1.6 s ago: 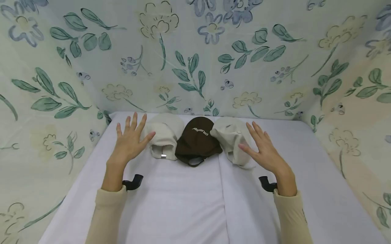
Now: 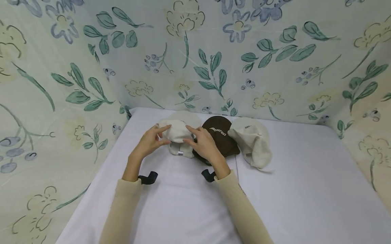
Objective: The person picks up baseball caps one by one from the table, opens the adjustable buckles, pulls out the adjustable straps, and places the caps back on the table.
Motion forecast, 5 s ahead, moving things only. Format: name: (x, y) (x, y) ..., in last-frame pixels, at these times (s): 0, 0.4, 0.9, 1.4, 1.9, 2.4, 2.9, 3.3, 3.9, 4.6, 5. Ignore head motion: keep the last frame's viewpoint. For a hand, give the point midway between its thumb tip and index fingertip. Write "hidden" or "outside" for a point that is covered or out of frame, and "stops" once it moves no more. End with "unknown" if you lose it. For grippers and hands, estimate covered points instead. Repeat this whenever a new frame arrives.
white Colorado baseball cap: (178, 132) (179, 132) (178, 131) (177, 130) (177, 130) (178, 129) (175, 128) (172, 128) (170, 140) (175, 175) (199, 184)
left hand: (173, 135) (174, 136) (178, 145) (178, 152) (176, 153) (175, 144) (173, 136) (171, 133) (174, 132) (184, 159) (194, 146)
right hand: (187, 133) (187, 138) (189, 140) (188, 151) (188, 155) (184, 150) (183, 142) (189, 133) (190, 131) (197, 139) (204, 140)

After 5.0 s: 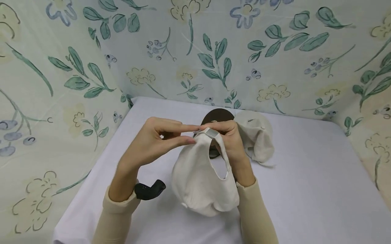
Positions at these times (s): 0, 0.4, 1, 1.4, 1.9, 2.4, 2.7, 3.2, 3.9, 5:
white Colorado baseball cap: (203, 176) (205, 168) (196, 164) (193, 164) (187, 160) (207, 160) (210, 160) (201, 161) (206, 160) (208, 160)
left hand: (198, 137) (205, 134) (193, 121) (190, 122) (187, 124) (204, 131) (203, 131) (199, 131) (202, 134) (204, 133)
right hand: (209, 131) (208, 127) (202, 131) (208, 130) (203, 138) (221, 129) (222, 128) (216, 131) stops

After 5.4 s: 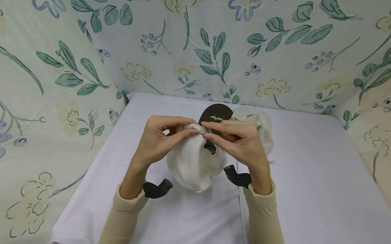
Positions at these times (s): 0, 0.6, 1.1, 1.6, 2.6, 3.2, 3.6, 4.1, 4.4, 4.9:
white Colorado baseball cap: (195, 160) (194, 156) (191, 159) (195, 161) (198, 164) (195, 162) (193, 163) (190, 169) (190, 170) (195, 166)
left hand: (199, 132) (197, 126) (195, 126) (196, 129) (197, 129) (196, 133) (194, 133) (190, 137) (189, 138) (190, 132)
right hand: (208, 133) (203, 129) (202, 128) (206, 131) (209, 127) (206, 131) (205, 134) (205, 142) (206, 142) (206, 133)

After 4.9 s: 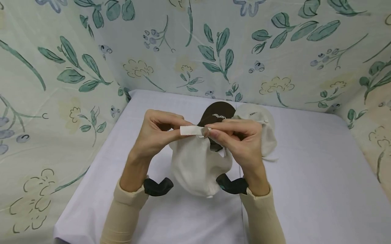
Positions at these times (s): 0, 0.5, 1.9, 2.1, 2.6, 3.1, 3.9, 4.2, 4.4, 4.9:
white Colorado baseball cap: (200, 165) (203, 167) (198, 167) (197, 166) (194, 163) (192, 163) (178, 150) (176, 134) (178, 133) (184, 139)
left hand: (194, 130) (207, 133) (195, 128) (192, 125) (186, 119) (180, 121) (166, 96) (165, 81) (163, 84) (179, 107)
right hand: (211, 132) (213, 130) (216, 132) (215, 131) (222, 127) (239, 121) (219, 99) (213, 83) (208, 86) (196, 96)

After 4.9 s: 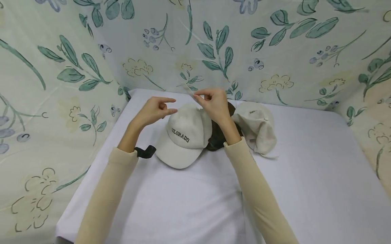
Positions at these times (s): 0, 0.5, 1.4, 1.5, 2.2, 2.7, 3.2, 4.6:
white Colorado baseball cap: (184, 137) (185, 138) (179, 137) (179, 136) (177, 131) (174, 120) (164, 111) (173, 115)
left hand: (179, 105) (183, 111) (176, 111) (176, 111) (168, 105) (163, 96) (153, 93) (191, 117)
right hand: (196, 95) (204, 112) (195, 114) (193, 113) (185, 108) (177, 90) (177, 89) (229, 118)

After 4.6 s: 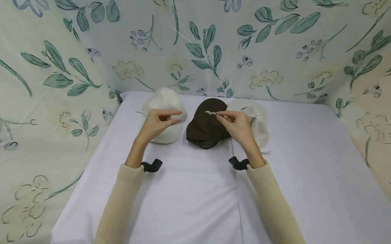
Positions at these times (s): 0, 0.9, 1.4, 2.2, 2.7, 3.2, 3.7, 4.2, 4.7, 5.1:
left hand: (181, 117) (210, 138) (211, 137) (205, 129) (204, 138) (201, 142) (201, 143) (205, 143) (206, 139) (205, 132)
right hand: (219, 116) (222, 140) (220, 128) (217, 128) (216, 131) (214, 138) (213, 142) (214, 141) (212, 138) (213, 134)

